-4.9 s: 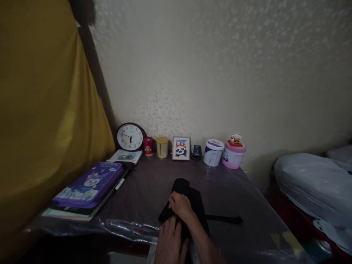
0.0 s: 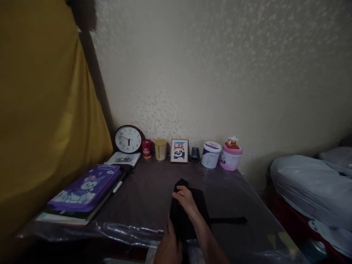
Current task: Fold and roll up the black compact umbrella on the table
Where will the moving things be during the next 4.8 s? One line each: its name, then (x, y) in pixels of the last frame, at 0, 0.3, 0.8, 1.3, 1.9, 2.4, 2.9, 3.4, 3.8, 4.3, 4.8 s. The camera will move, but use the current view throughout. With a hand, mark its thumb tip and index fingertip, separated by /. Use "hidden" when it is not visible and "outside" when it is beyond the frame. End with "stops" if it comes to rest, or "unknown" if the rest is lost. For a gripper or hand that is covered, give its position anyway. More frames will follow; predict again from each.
right hand: (174, 193)/(175, 188) (169, 199)/(170, 192) (169, 199)/(170, 193) (170, 207)/(166, 209) (177, 184)/(173, 183) (164, 217)/(159, 228) (207, 208)/(205, 207) (206, 204)/(204, 205) (199, 199)/(196, 199) (173, 194)/(176, 187) (169, 197)/(170, 193)

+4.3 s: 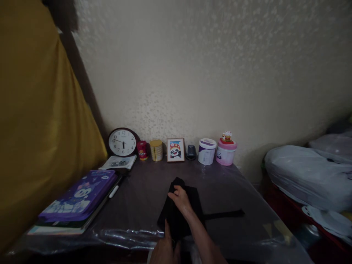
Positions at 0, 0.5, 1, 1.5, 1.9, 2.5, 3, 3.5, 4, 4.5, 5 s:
left hand: (175, 241)/(165, 221) (172, 240)/(166, 227) (178, 236)/(181, 217) (175, 239)/(181, 216) (175, 240)/(179, 216) (176, 241)/(179, 214) (171, 242)/(179, 214) (172, 242)/(179, 214) (171, 242)/(178, 216) (171, 243)/(173, 220) (170, 241)/(168, 215)
right hand: (170, 193)/(174, 187) (166, 197)/(168, 192) (166, 203)/(162, 204) (176, 192)/(171, 191) (177, 181)/(174, 179) (201, 200)/(197, 200) (196, 198)/(193, 195) (196, 196)/(194, 199) (184, 189)/(183, 187) (171, 192)/(172, 185) (171, 193)/(170, 187)

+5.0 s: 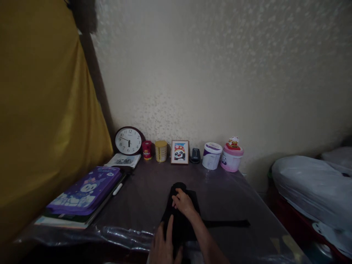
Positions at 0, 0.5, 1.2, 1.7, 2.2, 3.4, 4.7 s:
right hand: (174, 196)/(173, 190) (174, 196)/(172, 191) (176, 189)/(172, 188) (173, 198)/(167, 199) (183, 188)/(180, 184) (182, 204)/(178, 198) (193, 197)/(191, 190)

